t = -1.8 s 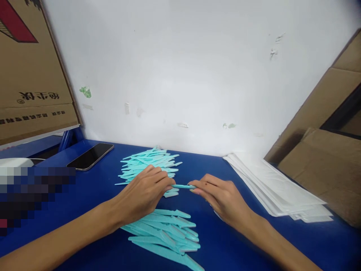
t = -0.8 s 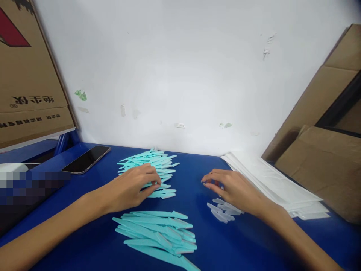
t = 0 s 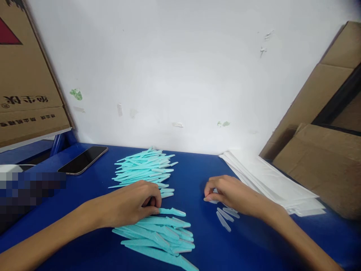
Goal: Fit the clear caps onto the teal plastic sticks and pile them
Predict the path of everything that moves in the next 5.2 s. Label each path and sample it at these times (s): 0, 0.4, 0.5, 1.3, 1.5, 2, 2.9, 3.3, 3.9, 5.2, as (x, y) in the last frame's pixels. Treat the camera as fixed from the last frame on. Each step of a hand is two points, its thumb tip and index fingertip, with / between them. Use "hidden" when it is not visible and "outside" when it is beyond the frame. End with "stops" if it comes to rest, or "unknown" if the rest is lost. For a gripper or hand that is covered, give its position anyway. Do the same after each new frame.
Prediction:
teal plastic stick: (160, 211) (164, 187) (164, 187) (163, 186) (164, 187) (167, 192) (148, 170) hidden hidden hidden
teal plastic stick: hidden hidden hidden hidden hidden hidden (156, 218) (156, 218) (159, 219) (166, 196)
clear plastic cap: (212, 201) (202, 183) (202, 183) (198, 186) (195, 184) (188, 192) hidden hidden hidden hidden
clear plastic cap: hidden (213, 194) (213, 194) (213, 194) (213, 194) (213, 194) (213, 194) (213, 194) (214, 195) (186, 196)
left hand: (160, 210)/(156, 212) (159, 191)/(162, 191) (159, 189)/(162, 190) (160, 188)/(162, 189) (159, 189)/(163, 189) (164, 194)/(169, 192) (149, 176)/(150, 178) (157, 189)/(156, 191) (159, 218)/(158, 219) (167, 198)/(169, 198)
right hand: (206, 197)/(208, 201) (204, 181)/(200, 183) (203, 181)/(198, 183) (198, 185)/(194, 183) (198, 182)/(197, 185) (190, 192)/(190, 194) (206, 176)/(205, 184) (205, 182)/(203, 185) (212, 194)/(212, 195) (191, 200)/(180, 194)

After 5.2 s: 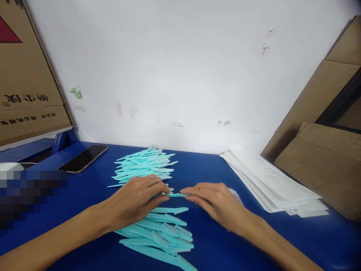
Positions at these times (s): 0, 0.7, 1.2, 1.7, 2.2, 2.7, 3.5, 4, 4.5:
teal plastic stick: (165, 195) (146, 160) hidden hidden hidden hidden hidden hidden hidden
teal plastic stick: (161, 211) (161, 211) (161, 211) (160, 209) (162, 204) (165, 194) (166, 182) (169, 191) (149, 161)
clear plastic cap: (224, 222) (224, 222) (224, 222) (211, 213) (195, 203) (191, 188) (193, 186) (186, 191) hidden
left hand: (166, 197)/(168, 197) (147, 163)/(146, 162) (158, 188)/(157, 190) (162, 211)/(159, 212) (165, 204)/(159, 210) (165, 194)/(161, 199) (164, 182)/(164, 188) (168, 190)/(168, 197) (152, 166)/(153, 165)
right hand: (190, 200)/(180, 194) (201, 183)/(193, 180) (222, 220)/(215, 205) (204, 219)/(206, 210) (194, 202)/(197, 203) (196, 191)/(188, 188) (197, 188)/(192, 189) (191, 197)/(187, 196) (201, 183)/(197, 176)

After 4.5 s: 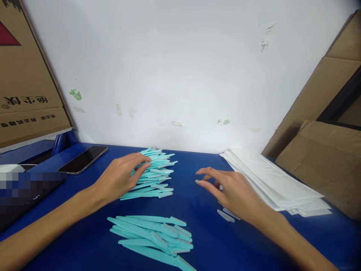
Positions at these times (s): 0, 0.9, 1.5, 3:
teal plastic stick: hidden hidden (161, 181) (150, 156)
clear plastic cap: hidden (209, 195) (198, 190) hidden
left hand: (151, 166)/(152, 165) (146, 162)/(147, 159) (157, 182)/(165, 180) (146, 164)/(155, 160)
right hand: (201, 183)/(197, 176) (212, 196)/(209, 196) (201, 190)/(194, 189) (212, 172)/(208, 171)

